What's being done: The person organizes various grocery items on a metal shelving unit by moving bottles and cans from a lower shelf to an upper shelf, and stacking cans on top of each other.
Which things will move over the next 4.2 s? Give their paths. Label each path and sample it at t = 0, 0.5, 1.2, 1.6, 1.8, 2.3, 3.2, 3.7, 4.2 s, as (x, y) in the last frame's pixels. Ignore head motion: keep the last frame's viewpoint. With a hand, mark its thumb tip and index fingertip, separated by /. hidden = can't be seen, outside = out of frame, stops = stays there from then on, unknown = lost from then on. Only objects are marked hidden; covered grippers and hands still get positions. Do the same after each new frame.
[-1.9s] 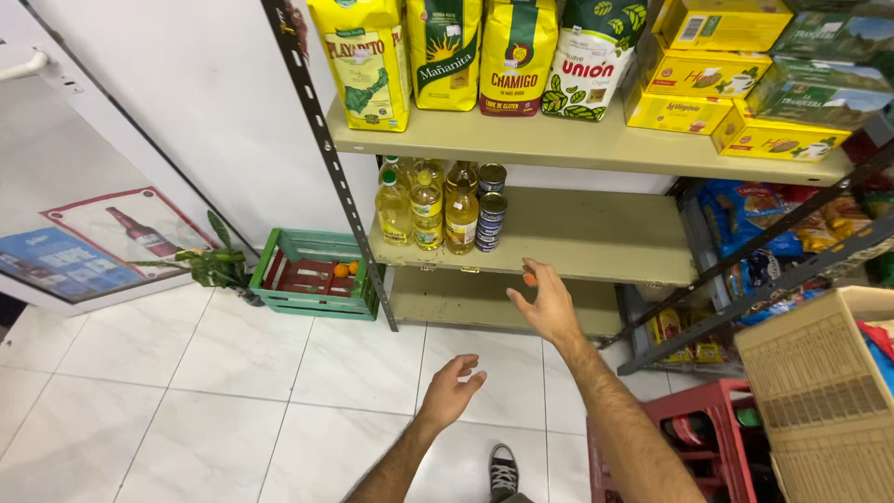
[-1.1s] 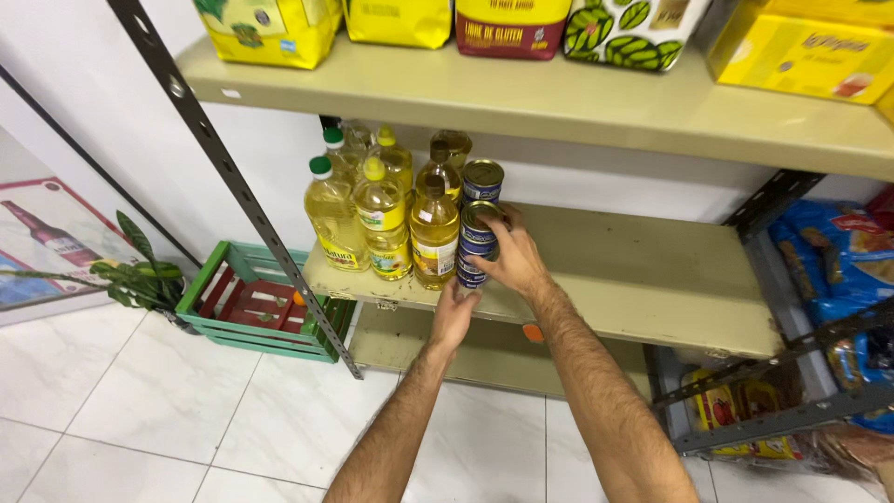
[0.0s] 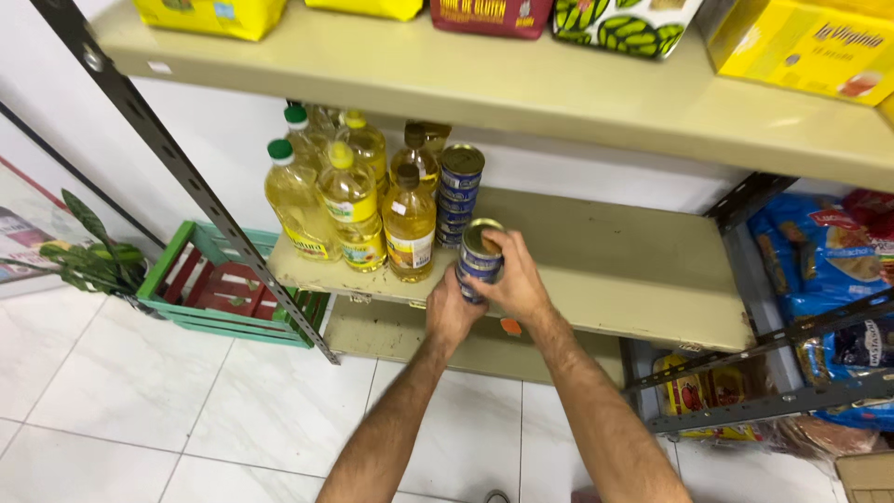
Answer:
shorter stack of blue cans: (479, 260) (488, 322) hidden hidden hidden hidden hidden hidden hidden
left hand: (486, 300)/(460, 267) (496, 373)/(461, 307) outside/(244, 319) unknown
right hand: (468, 282)/(485, 231) (473, 351)/(501, 277) unknown

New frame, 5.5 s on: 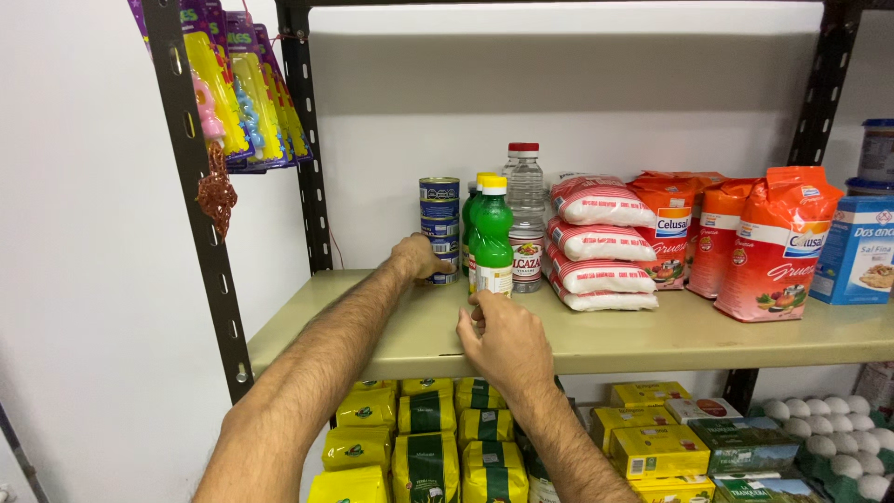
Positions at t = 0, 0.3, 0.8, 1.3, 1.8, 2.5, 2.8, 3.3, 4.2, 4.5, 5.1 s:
left hand: (456, 270)/(423, 250) (455, 267)/(422, 250) (462, 294)/(430, 277) (496, 347)/(470, 310) outside/(521, 480) outside outside outside outside outside outside
right hand: (465, 315)/(472, 306) (462, 313)/(472, 305) (468, 317)/(473, 310) (536, 385)/(533, 366) outside/(557, 498) outside outside outside outside outside outside

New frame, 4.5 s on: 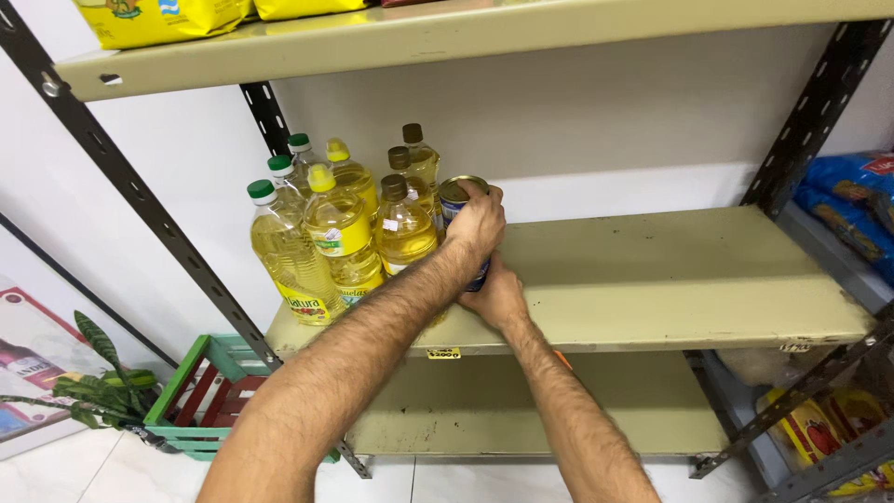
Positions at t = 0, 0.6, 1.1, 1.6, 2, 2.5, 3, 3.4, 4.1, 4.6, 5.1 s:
taller stack of blue cans: (462, 231) (489, 218) (520, 173) outside hidden hidden hidden hidden hidden hidden outside
left hand: (496, 225)/(485, 213) (468, 235)/(513, 214) (476, 164)/(551, 160) unknown
right hand: (451, 295)/(483, 259) (481, 294)/(501, 255) (504, 263)/(534, 215) outside unknown

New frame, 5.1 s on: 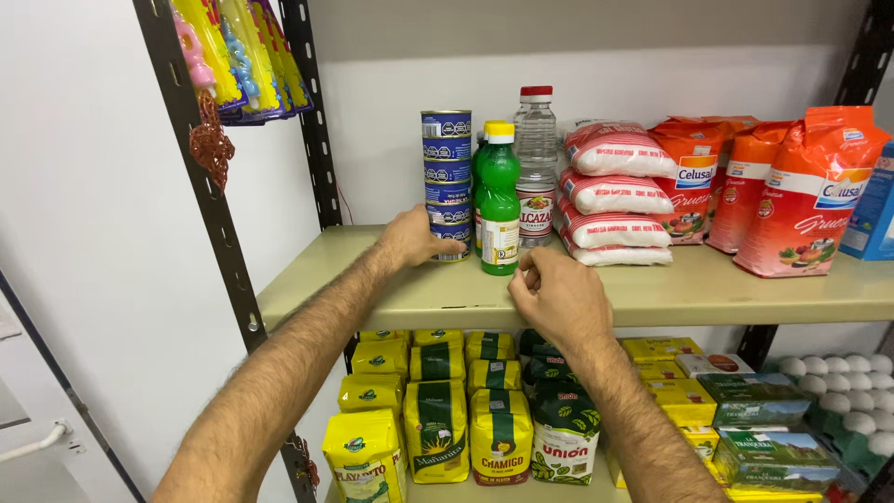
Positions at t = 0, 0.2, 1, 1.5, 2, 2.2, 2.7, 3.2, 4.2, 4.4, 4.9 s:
left hand: (467, 249)/(437, 223) (468, 247)/(437, 223) (469, 248)/(443, 224) (468, 249)/(442, 227) (458, 276)/(424, 232) (468, 303)/(444, 258) (488, 462)/(476, 436) outside outside outside outside/(452, 497)
right hand: (519, 276)/(523, 273) (517, 279)/(522, 275) (515, 283)/(519, 277) (515, 282)/(521, 277) (513, 285)/(520, 274) (513, 309)/(514, 287) (510, 455)/(507, 425) outside outside outside/(484, 488) (457, 463)/(451, 446)

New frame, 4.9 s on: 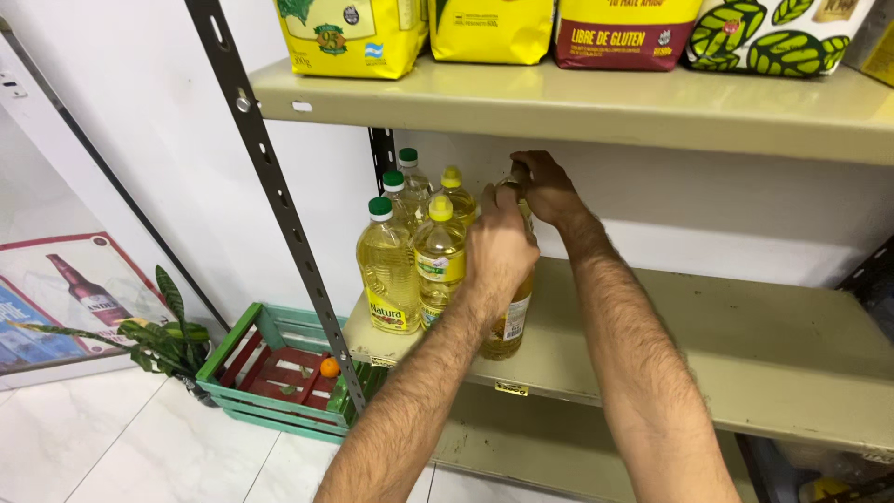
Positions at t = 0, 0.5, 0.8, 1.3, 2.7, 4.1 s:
Cocinero oil bottle with brown cap: (504, 291) (503, 286) (507, 286) (542, 325) hidden hidden
Lira oil bottle with brown cap: (517, 207) (528, 212) (549, 228) (625, 291) hidden hidden
left hand: (527, 235)/(507, 196) (512, 217)/(498, 180) (528, 223)/(508, 223) (569, 260)/(533, 256) unknown
right hand: (518, 170)/(512, 152) (537, 170)/(548, 151) (560, 185)/(578, 160) (623, 244)/(630, 205) unknown

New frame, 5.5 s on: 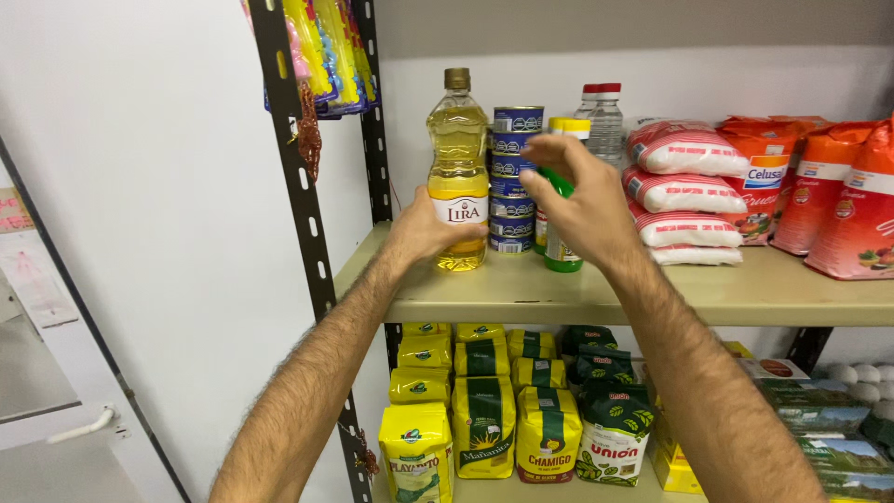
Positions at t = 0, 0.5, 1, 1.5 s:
left hand: (490, 231)/(441, 198) (487, 223)/(441, 197) (479, 241)/(434, 208) (515, 409)/(500, 379)
right hand: (522, 176)/(526, 140) (551, 246)/(543, 224) (565, 294)/(557, 278) (565, 426)/(561, 413)

